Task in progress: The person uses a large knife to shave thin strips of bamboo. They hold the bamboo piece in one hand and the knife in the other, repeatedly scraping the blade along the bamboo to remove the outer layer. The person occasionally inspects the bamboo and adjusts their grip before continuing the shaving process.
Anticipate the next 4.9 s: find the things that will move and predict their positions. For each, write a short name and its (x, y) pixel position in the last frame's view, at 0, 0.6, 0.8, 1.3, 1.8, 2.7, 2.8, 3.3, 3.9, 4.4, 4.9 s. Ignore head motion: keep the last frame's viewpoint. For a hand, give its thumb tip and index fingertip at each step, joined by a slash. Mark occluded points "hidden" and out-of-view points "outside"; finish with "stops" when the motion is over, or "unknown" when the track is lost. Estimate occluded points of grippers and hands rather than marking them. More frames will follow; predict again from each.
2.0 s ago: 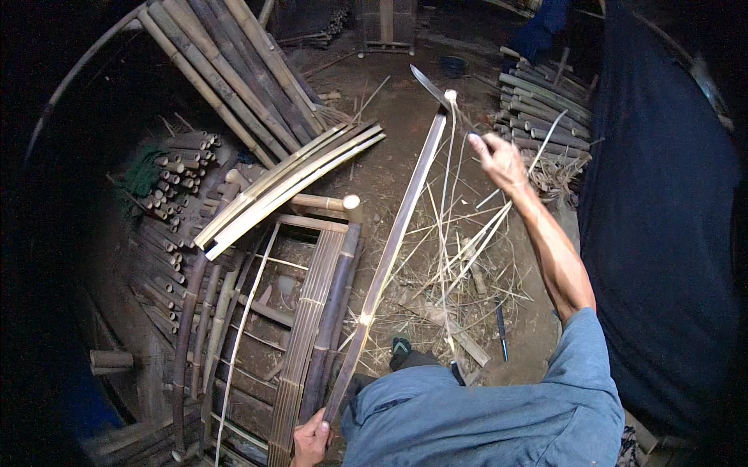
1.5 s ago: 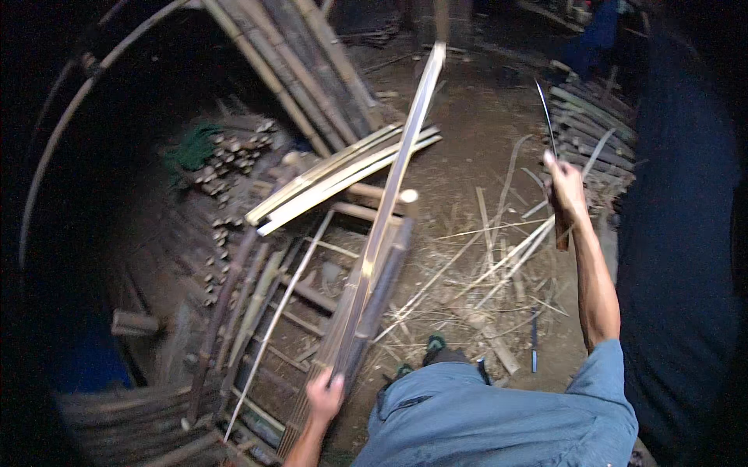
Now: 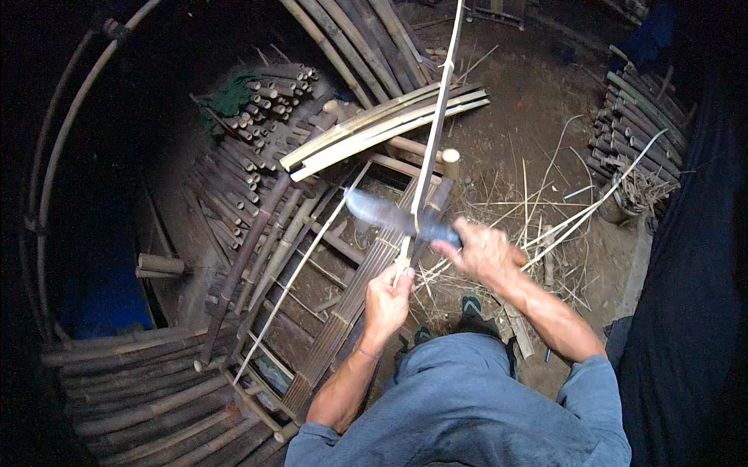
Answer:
large knife with wooden handle: (418, 226) (454, 203) (549, 89) (412, 277) (516, 115) (431, 205) (456, 163) (507, 87) (527, 77) (629, 57) (463, 218)
long bamboo slat with dark skin: (431, 146) (448, 184) (455, 177) (436, 184) (471, 192) (460, 142) (463, 137) (474, 149) (487, 176) (504, 222) (480, 146)
left hand: (410, 270)/(413, 274) (383, 346)/(385, 346) (378, 354)/(380, 351) (438, 307)/(430, 285) (414, 392)/(400, 343) (420, 269)/(421, 242) (423, 272)/(423, 246) (393, 336)/(398, 316) (373, 363)/(374, 372) (360, 393)/(359, 394) (442, 266)/(443, 283)
right hand: (437, 246)/(462, 235) (480, 218)/(498, 198) (558, 110)/(571, 128) (432, 299)/(455, 280) (532, 151)/(549, 156) (468, 221)/(492, 198) (478, 202)/(503, 187) (529, 119)/(548, 124) (546, 112)/(561, 116) (634, 69)/(640, 89) (480, 238)/(501, 231)

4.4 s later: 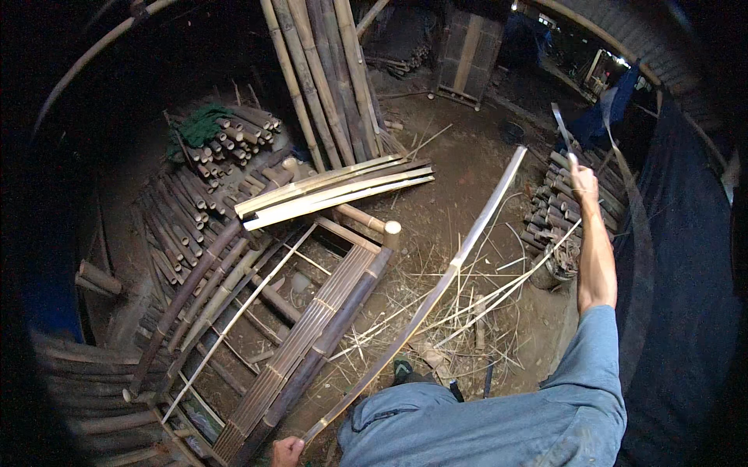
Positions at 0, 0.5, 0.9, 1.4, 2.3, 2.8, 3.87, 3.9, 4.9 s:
large knife with wooden handle: (568, 142) (403, 283) (406, 289) (487, 199) (595, 160) (471, 264) (464, 386) (465, 389) outside
long bamboo slat with dark skin: (438, 290) (425, 222) (441, 226) (445, 254) (432, 298) (493, 220) (421, 280) (434, 289) outside
left hand: (301, 442)/(300, 443) (383, 323)/(383, 339) (382, 339)/(380, 350) (338, 404)/(337, 405) (296, 438)/(295, 438) (381, 358)/(375, 352) outside/(438, 41) (330, 47)/(430, 113) outside
right hand: (570, 153)/(573, 170) (418, 300)/(436, 295) (422, 305)/(441, 293) (496, 226)/(507, 235) (592, 166)/(598, 184) (462, 273)/(454, 274) (463, 393)/(462, 384) (461, 400)/(459, 393) outside

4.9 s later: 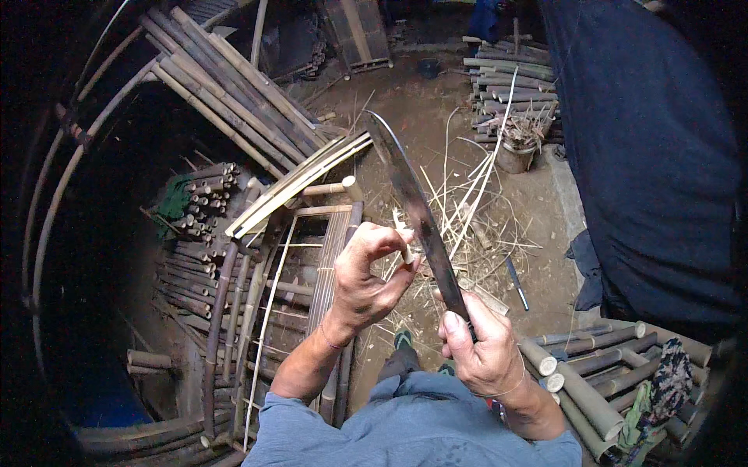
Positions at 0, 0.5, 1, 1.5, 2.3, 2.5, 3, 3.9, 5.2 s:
large knife with wooden handle: (428, 233) (436, 245) (445, 245) (437, 228) (447, 240) (411, 227) (346, 185) (304, 157) (293, 152)
long bamboo slat with dark skin: (406, 243) (428, 268) (435, 265) (435, 249) (410, 234) (406, 231) (381, 160) (305, 137) (291, 125)
left hand: (413, 262)/(404, 240) (423, 275)/(423, 256) (431, 275)/(432, 253) (438, 255)/(430, 227) (530, 190)/(514, 151) (433, 160)/(419, 151) (349, 169)/(345, 177) (251, 143)/(272, 145) (242, 127)/(261, 133)
right hand: (446, 320)/(443, 295) (455, 316)/(448, 309) (458, 313)/(457, 317) (459, 291)/(465, 290) (447, 270)/(451, 271) (422, 251)/(428, 252) (367, 213)/(378, 213) (320, 188)/(332, 190) (308, 176)/(316, 177)

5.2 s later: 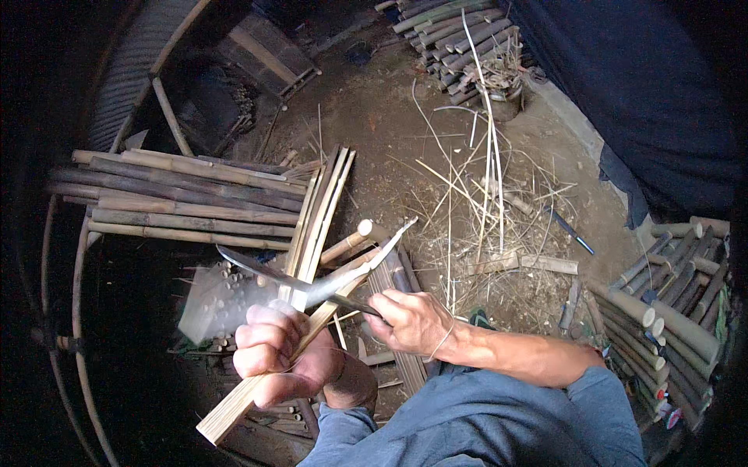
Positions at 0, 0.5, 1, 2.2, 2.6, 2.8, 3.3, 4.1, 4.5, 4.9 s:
large knife with wooden handle: (321, 292) (381, 149) (514, 63) (501, 147) (495, 130) (488, 122) (484, 166) (495, 187) (497, 191) (502, 234)
long bamboo slat with dark skin: (321, 318) (328, 151) (474, 97) (475, 35) (472, 68) (469, 69) (465, 88) (487, 128) (477, 135) (472, 159)
pale inner bamboo strip: (333, 280) (337, 69) hidden (484, 64) (470, 79) (471, 83) (474, 91) (497, 138) (496, 146) (502, 156)
left hand: (261, 411)/(282, 358) (178, 71)/(281, 53) outside outside (419, 46)/(450, 46) (413, 57)/(444, 50) (436, 40)/(459, 50) (460, 105)/(475, 99) (448, 112)/(456, 112) (444, 141)/(448, 146)
right hand: (369, 319)/(377, 309) (400, 173)/(425, 180) (514, 67)/(542, 101) (512, 153)/(520, 160) (506, 134)/(514, 138) (495, 121)/(507, 132) (495, 171)/(507, 179) (503, 190)/(512, 195) (500, 192)/(509, 197) (507, 241)/(513, 244)

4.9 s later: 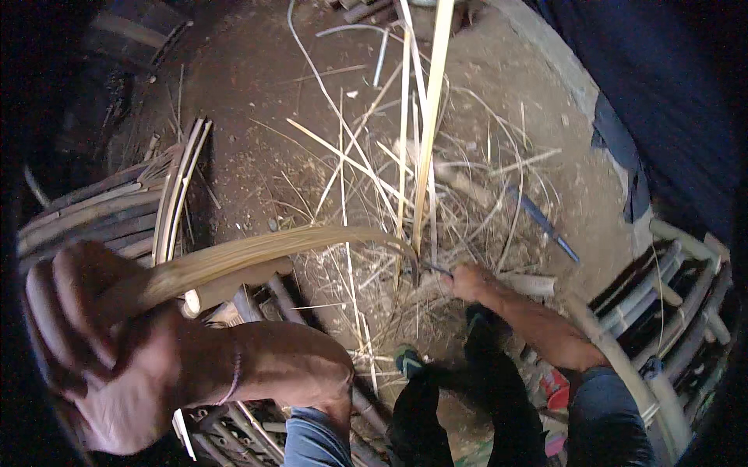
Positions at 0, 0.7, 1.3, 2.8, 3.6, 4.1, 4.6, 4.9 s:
large knife with wooden handle: (435, 269) (426, 300) (438, 324) (347, 464) hidden hidden hidden hidden
long bamboo slat with dark skin: (280, 243) (336, 350) (362, 351) outside hidden hidden outside outside
pale inner bamboo strip: (431, 117) (425, 177) (414, 195) (615, 180) stops
right hand: (443, 286)/(456, 285) (432, 313)/(439, 301) (436, 318)/(445, 308) outside unknown

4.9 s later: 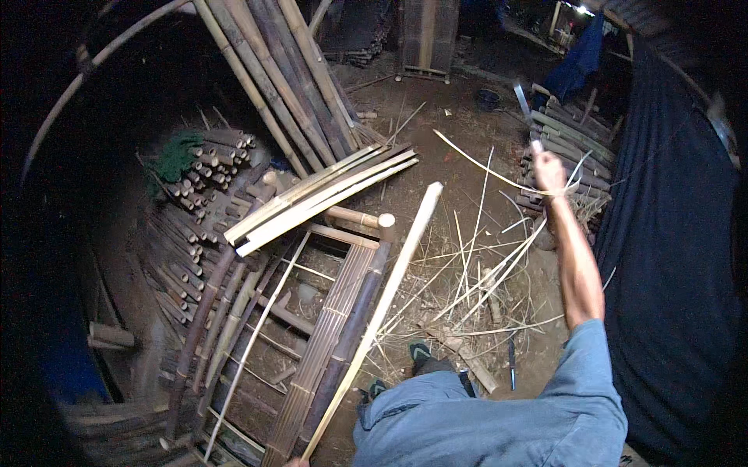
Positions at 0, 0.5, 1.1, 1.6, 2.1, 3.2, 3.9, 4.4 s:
large knife with wooden handle: (532, 128) (360, 302) (380, 268) (530, 127) (414, 202) (405, 207) (380, 305) (493, 165)
long bamboo slat with dark skin: (380, 315) (378, 235) (393, 250) (393, 276) (388, 278) (377, 266) (386, 283) (389, 306)
left hand: (306, 460)/(306, 465) (360, 333)/(369, 327) (361, 378)/(364, 366) (319, 446)/(323, 451) (365, 372)/(377, 370) (352, 392)/(358, 389) (346, 410)/(353, 416) (347, 429)/(353, 433)
right hand: (531, 144)/(534, 161) (384, 319)/(402, 296) (410, 271)/(426, 254) (529, 129)/(516, 148) (395, 222)/(394, 235) (418, 223)/(439, 212) (404, 310)/(407, 283) (487, 166)/(486, 196)

